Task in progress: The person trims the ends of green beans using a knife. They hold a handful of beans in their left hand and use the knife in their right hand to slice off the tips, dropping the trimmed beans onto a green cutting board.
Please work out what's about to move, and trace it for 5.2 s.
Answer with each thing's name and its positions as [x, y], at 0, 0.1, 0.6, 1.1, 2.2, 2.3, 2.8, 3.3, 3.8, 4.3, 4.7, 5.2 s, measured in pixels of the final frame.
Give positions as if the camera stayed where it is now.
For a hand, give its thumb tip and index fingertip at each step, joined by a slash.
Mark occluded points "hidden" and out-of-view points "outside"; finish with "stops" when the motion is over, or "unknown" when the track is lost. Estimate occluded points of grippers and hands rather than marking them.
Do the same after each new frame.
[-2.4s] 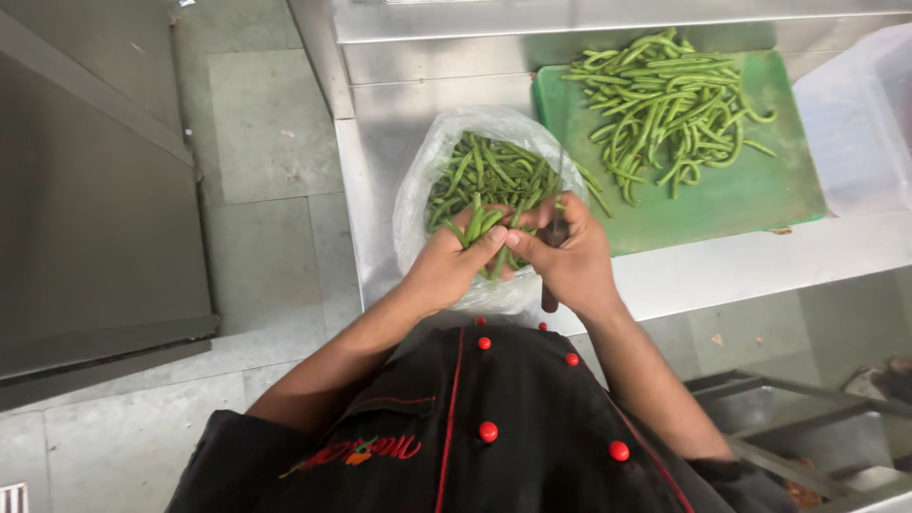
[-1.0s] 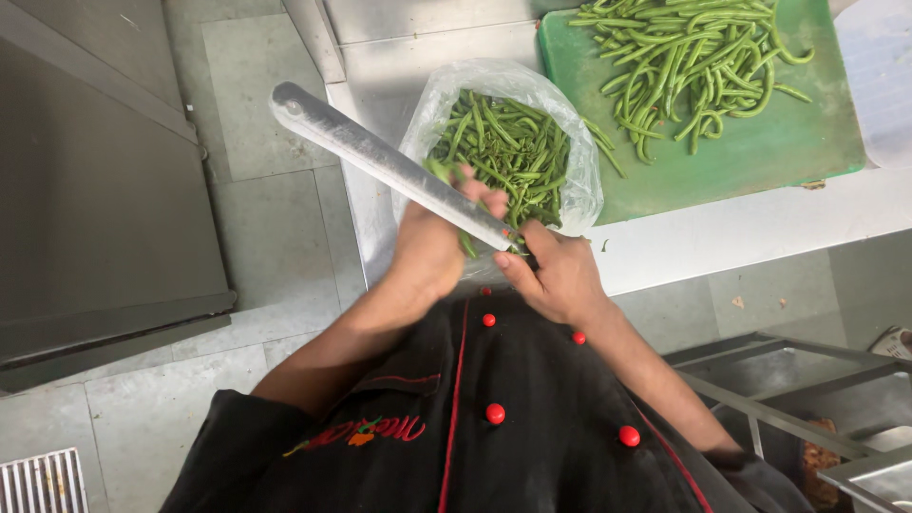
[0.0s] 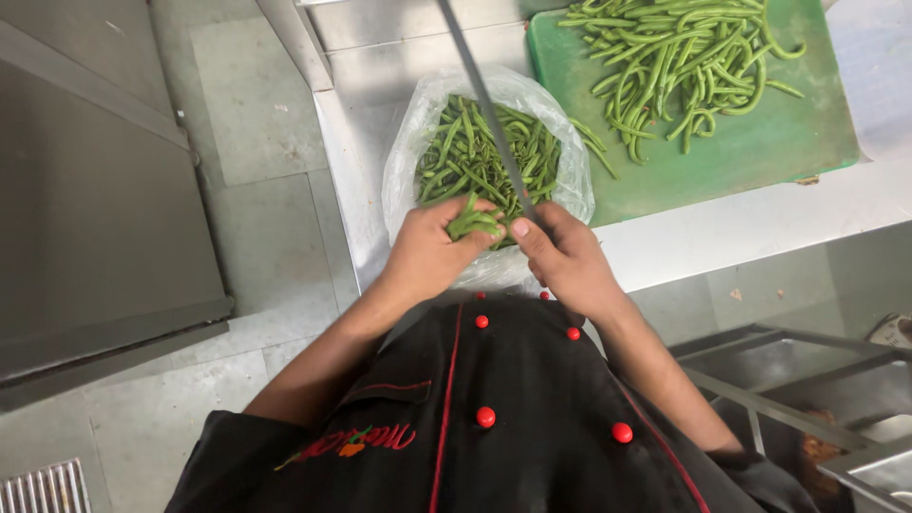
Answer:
long knife with dark handle: [499, 143] [490, 146] [439, 165] [501, 155] [492, 161] [497, 175] [444, 160] [510, 155] [543, 155] [537, 162] [499, 154] [445, 166]
handful of green beans: [475, 222] [480, 226] [443, 221] [449, 198] [480, 219] [478, 220] [458, 232] [425, 207] [455, 216] [479, 231] [479, 223] [462, 239]
left hand: [495, 230]/[493, 210] [500, 238]/[497, 214] [464, 200]/[474, 203] [457, 208]/[461, 180] [487, 225]/[483, 207] [482, 219]/[478, 206] [480, 207]/[491, 213] [441, 185]/[447, 191] [484, 222]/[481, 214] [504, 239]/[502, 220] [502, 227]/[498, 216] [488, 214]/[490, 217]
right hand: [518, 225]/[525, 239] [519, 225]/[522, 244] [499, 269]/[524, 237] [535, 239]/[555, 232] [528, 210]/[518, 239] [525, 212]/[519, 241] [494, 253]/[509, 229] [508, 252]/[537, 236] [514, 225]/[541, 216] [536, 210]/[536, 228] [525, 219]/[526, 243] [498, 255]/[508, 241]

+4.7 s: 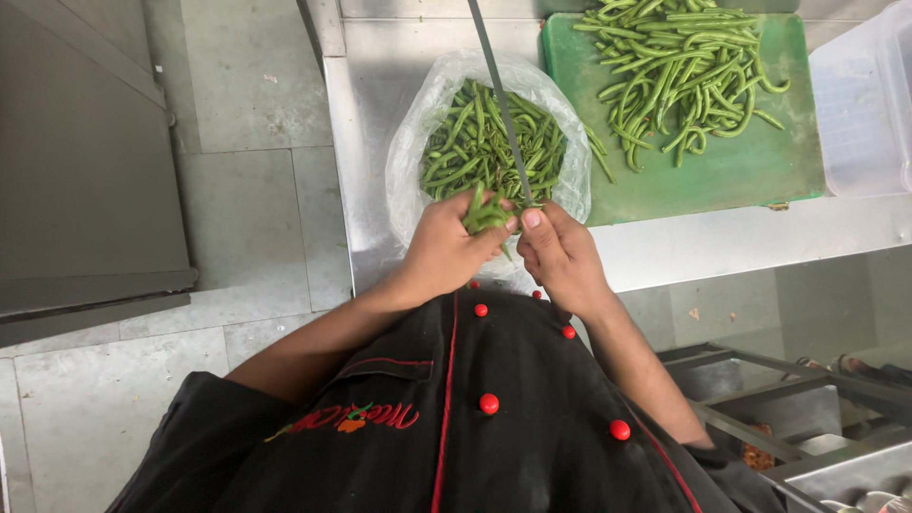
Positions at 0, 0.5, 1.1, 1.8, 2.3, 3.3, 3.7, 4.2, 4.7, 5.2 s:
long knife with dark handle: [513, 147] [457, 152] [468, 146] [527, 144] [544, 149] [492, 142] [520, 137] [515, 150] [525, 151] [483, 151]
handful of green beans: [484, 214] [465, 228] [414, 183] [492, 220] [464, 204] [386, 158] [411, 191] [461, 216] [479, 227] [447, 206]
left hand: [508, 221]/[504, 209] [495, 207]/[495, 209] [446, 179]/[436, 172] [510, 231]/[516, 205] [492, 202]/[496, 195] [415, 150]/[407, 145] [444, 190]/[447, 197] [489, 210]/[493, 210] [504, 238]/[513, 210] [470, 192]/[482, 183]
right hand: [532, 215]/[527, 240] [500, 248]/[509, 236] [494, 231]/[509, 205] [541, 210]/[539, 236] [508, 234]/[530, 223] [486, 235]/[514, 235] [505, 233]/[526, 226] [521, 256]/[535, 256] [550, 198]/[531, 234] [505, 255]/[519, 237]

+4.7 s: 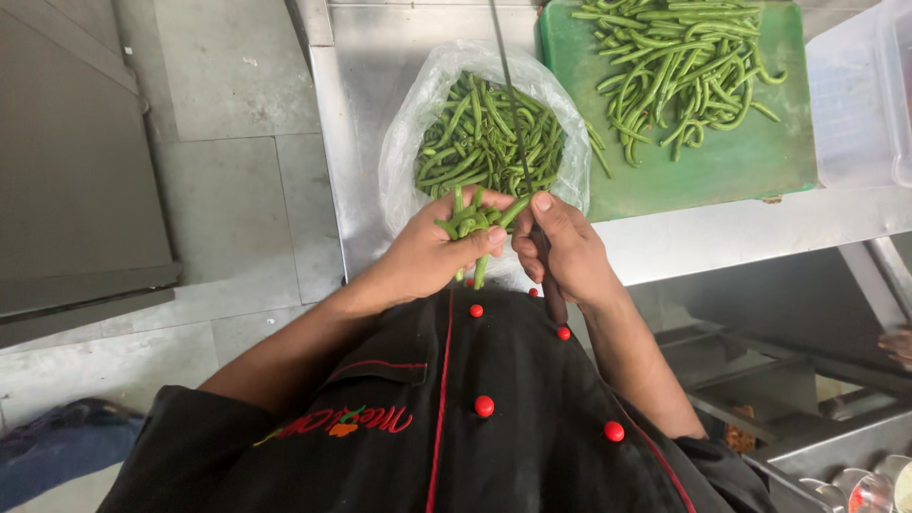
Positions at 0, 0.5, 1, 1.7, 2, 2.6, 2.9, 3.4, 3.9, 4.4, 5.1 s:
long knife with dark handle: [520, 145] [478, 145] [489, 136] [441, 136] [400, 164] [494, 108] [662, 110] [718, 165] [590, 148] [587, 116] [570, 128]
handful of green beans: [473, 222] [441, 201] [424, 189] [421, 190] [417, 197] [345, 156] [560, 99] hidden hidden hidden hidden
small bunch of curved green beans: hidden hidden hidden hidden hidden hidden hidden hidden [520, 174] [515, 161] [520, 206]
left hand: [498, 234]/[508, 205] [464, 187]/[477, 177] [444, 176]/[457, 164] [443, 173]/[454, 166] [432, 168]/[445, 156] [371, 142]/[371, 121] [554, 130]/[557, 89] [578, 148]/[577, 141] [493, 187]/[488, 176] [477, 191]/[489, 205] [509, 242]/[519, 242]
right hand: [546, 194]/[526, 230] [500, 252]/[513, 233] [497, 243]/[518, 222] [479, 240]/[501, 210] [472, 237]/[492, 224] [513, 185]/[548, 201] [648, 186]/[630, 218] [655, 255]/[665, 246] [572, 218]/[577, 218] [559, 196]/[556, 196] [572, 192]/[554, 205]

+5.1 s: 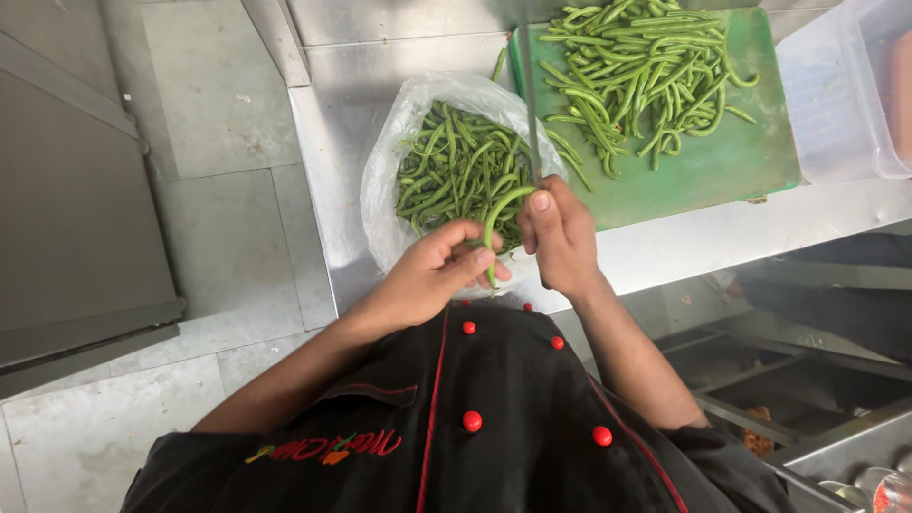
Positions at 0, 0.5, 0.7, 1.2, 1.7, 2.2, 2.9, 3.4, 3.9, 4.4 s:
long knife with dark handle: [533, 135] [486, 145] [427, 169] [498, 137] [512, 158] [482, 150] [440, 157] [488, 147] [542, 185] [504, 154]
small bunch of curved green beans: [493, 214] [463, 196] [476, 195] [353, 180] [447, 221] [467, 252] [434, 217] [434, 204] [472, 224] [471, 221]
left hand: [485, 250]/[496, 249] [458, 201]/[472, 208] [470, 212]/[481, 215] [384, 184]/[379, 171] [489, 221]/[501, 235] [497, 244]/[491, 240] [449, 190]/[468, 197] [462, 209]/[465, 192] [478, 233]/[484, 216] [482, 235]/[480, 213]
right hand: [541, 196]/[528, 211] [506, 250]/[515, 236] [483, 268]/[500, 243] [518, 215]/[541, 197] [507, 259]/[526, 246] [511, 230]/[515, 255] [490, 253]/[498, 252] [491, 226]/[508, 210] [518, 236]/[538, 216] [529, 218]/[524, 251]

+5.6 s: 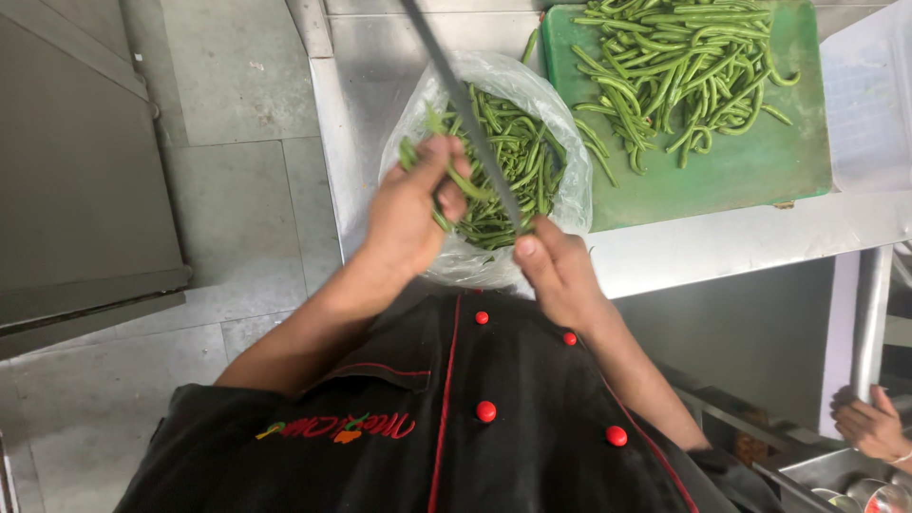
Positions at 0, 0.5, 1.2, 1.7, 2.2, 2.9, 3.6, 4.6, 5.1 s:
long knife with dark handle: [483, 150] [493, 148] [521, 148] [479, 149] [500, 157] [497, 129] [538, 162] [505, 161] [541, 154]
small bunch of curved green beans: [430, 174] [458, 196] [489, 216] [472, 216] [445, 192] [482, 197] [495, 205] [445, 194] [487, 214]
left hand: [439, 146]/[457, 153] [496, 207]/[496, 197] [513, 231]/[516, 213] [497, 207]/[499, 212] [472, 183]/[479, 185] [501, 205]/[500, 192] [518, 218]/[518, 201] [479, 194]/[465, 196] [522, 225]/[522, 219]
right hand: [525, 238]/[532, 253] [508, 244]/[528, 224] [544, 220]/[534, 242] [505, 249]/[527, 237] [508, 244]/[531, 233] [504, 222]/[525, 213] [543, 211]/[533, 235] [507, 250]/[534, 244] [519, 240]/[538, 239]

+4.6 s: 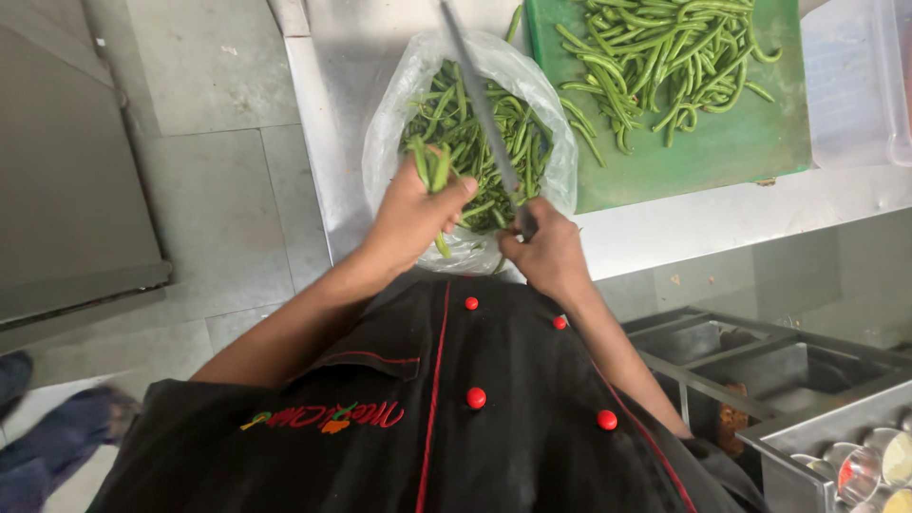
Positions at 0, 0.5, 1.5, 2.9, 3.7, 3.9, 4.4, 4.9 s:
long knife with dark handle: [494, 143] [531, 134] [508, 133] [541, 152] [437, 140] [477, 126] [520, 117] [521, 116]
small bunch of curved green beans: [433, 178] [477, 197] [434, 174] [478, 196] [434, 177] [433, 102] [446, 82] [454, 165]
left hand: [468, 177]/[454, 180] [513, 207]/[513, 202] [467, 160]/[480, 164] [512, 216]/[509, 200] [471, 163]/[476, 163] [455, 116]/[442, 90] [471, 115]/[452, 107] [495, 186]/[492, 168]
right hand: [498, 233]/[525, 228] [510, 223]/[529, 221] [529, 217]/[525, 234] [550, 200]/[532, 226] [494, 230]/[505, 227] [524, 218]/[520, 221] [541, 177]/[548, 213] [528, 192]/[521, 211]

